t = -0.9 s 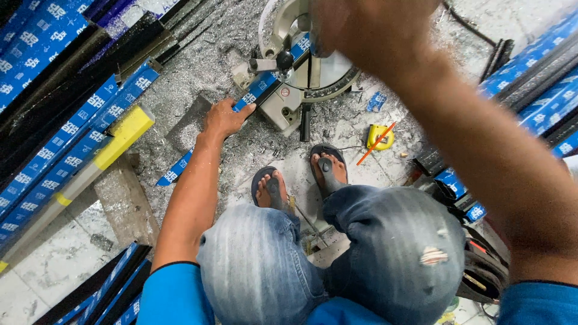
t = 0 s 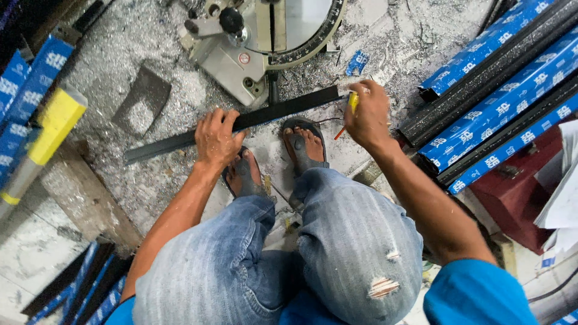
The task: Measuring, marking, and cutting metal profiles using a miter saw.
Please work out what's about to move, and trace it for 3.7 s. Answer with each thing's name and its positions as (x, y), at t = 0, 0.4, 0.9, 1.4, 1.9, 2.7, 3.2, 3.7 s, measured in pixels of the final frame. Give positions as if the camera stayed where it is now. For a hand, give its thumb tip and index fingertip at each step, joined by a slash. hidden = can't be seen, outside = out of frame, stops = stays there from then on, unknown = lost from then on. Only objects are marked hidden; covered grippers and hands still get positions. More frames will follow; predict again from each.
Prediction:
black metal profile with blue film: (233, 125) (235, 119) (229, 127) (229, 127) (229, 127) (234, 122) (242, 116) (241, 115)
yellow tape measure: (355, 102) (354, 106) (371, 109) (336, 127) (409, 111) (396, 81) (392, 87) (392, 87)
orange pencil: (341, 132) (360, 133) (382, 135) stops
left hand: (245, 131)/(235, 115) (251, 130)/(240, 111) (301, 153)/(302, 129) (271, 157)/(265, 139) (122, 166)/(114, 162) (141, 161)/(129, 155) (139, 164)/(130, 160) (141, 164)/(131, 161)
right hand: (346, 105)/(345, 91) (352, 127)/(363, 95) (363, 137)/(365, 109) (334, 122)/(325, 103) (382, 104)/(372, 96) (374, 71)/(376, 66) (370, 74)/(370, 67) (371, 74)/(370, 68)

